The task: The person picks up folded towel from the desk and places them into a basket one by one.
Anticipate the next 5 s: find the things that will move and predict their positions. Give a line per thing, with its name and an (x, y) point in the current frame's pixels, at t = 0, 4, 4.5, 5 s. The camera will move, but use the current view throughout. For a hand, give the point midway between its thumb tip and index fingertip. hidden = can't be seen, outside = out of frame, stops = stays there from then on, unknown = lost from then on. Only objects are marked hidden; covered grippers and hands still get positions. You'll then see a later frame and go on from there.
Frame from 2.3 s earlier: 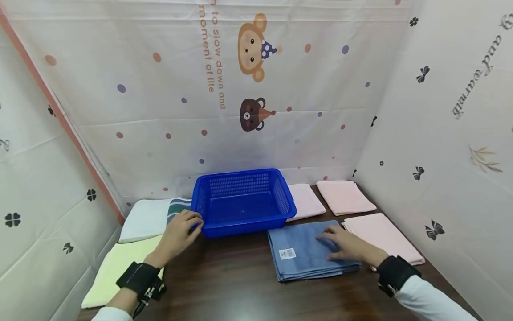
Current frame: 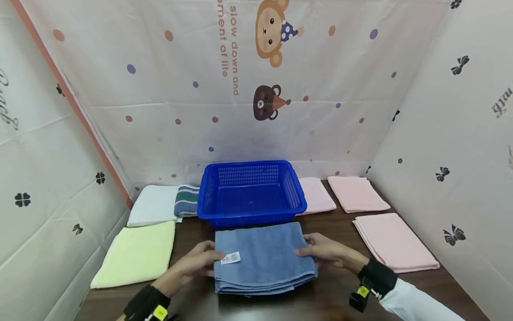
blue folded towel: (263, 258) (243, 198) stops
pink folded towel: (394, 241) (343, 264) (324, 264) (278, 265)
left hand: (225, 255) (205, 202) (202, 201) (208, 258)
right hand: (296, 247) (353, 250) (344, 259) (301, 264)

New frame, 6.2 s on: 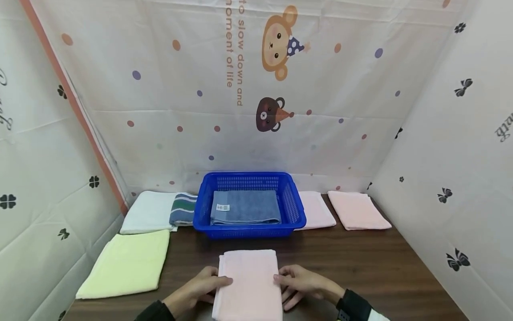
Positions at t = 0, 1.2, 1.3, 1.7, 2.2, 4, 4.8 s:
pink folded towel: (248, 286) (253, 278) (255, 274) (261, 209) (266, 201) (268, 207) (268, 207)
pink folded towel: (315, 210) (315, 210) (315, 210) (315, 210) (315, 210) (315, 210) (323, 239)
left hand: (230, 284) (233, 273) (233, 266) (238, 206) (246, 198) (196, 208) (197, 211)
right hand: (276, 284) (278, 260) (279, 253) (286, 196) (289, 193) (304, 205) unknown

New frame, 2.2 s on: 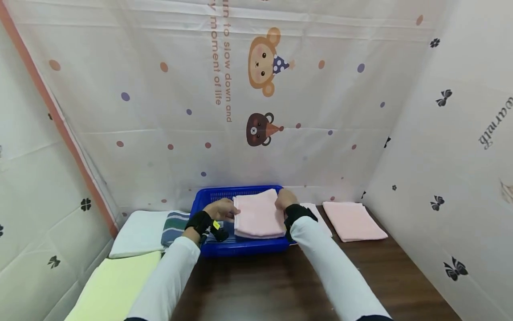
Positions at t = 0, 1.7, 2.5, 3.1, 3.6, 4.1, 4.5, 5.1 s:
pink folded towel: (319, 217) (319, 217) (317, 253) (316, 277) (295, 304) (249, 306) (251, 305) (246, 305)
left hand: (239, 211) (188, 225) (190, 227) (182, 238) (212, 287) (226, 306) stops
right hand: (282, 205) (297, 217) unknown

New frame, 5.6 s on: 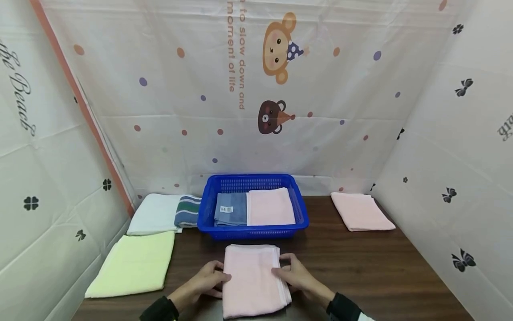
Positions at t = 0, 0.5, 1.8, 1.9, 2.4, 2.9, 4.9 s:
pink folded towel: (255, 280) (253, 279) (237, 198) (237, 197) (238, 201) (234, 204) (234, 204)
pink folded towel: (362, 211) (362, 211) (362, 211) (362, 211) (362, 211) (362, 211) (344, 259)
left hand: (229, 277) (228, 275) (216, 196) (218, 196) (224, 209) unknown
right hand: (277, 271) (276, 268) (253, 202) (254, 204) (258, 204) (304, 191) (361, 255)

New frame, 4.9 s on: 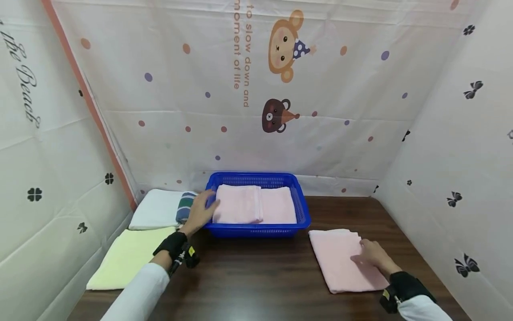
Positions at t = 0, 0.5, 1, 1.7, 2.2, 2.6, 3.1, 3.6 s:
pink folded towel: (345, 260) (316, 282) (253, 279) (252, 280) (251, 283) (256, 283) (254, 281) (262, 237)
right hand: (362, 257) (335, 279) (274, 277) (272, 273) (273, 279) (273, 274) (274, 271) (286, 226)

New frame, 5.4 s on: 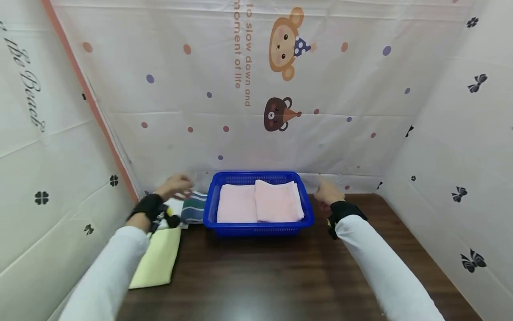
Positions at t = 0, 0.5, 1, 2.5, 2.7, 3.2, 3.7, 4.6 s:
yellow folded towel: (152, 259) (144, 259) (180, 267) (262, 278) (263, 277) (265, 279) (264, 281) (247, 212)
right hand: (321, 201) (322, 239) (321, 241) (291, 271) (286, 273) (287, 271) (286, 271) (272, 204)

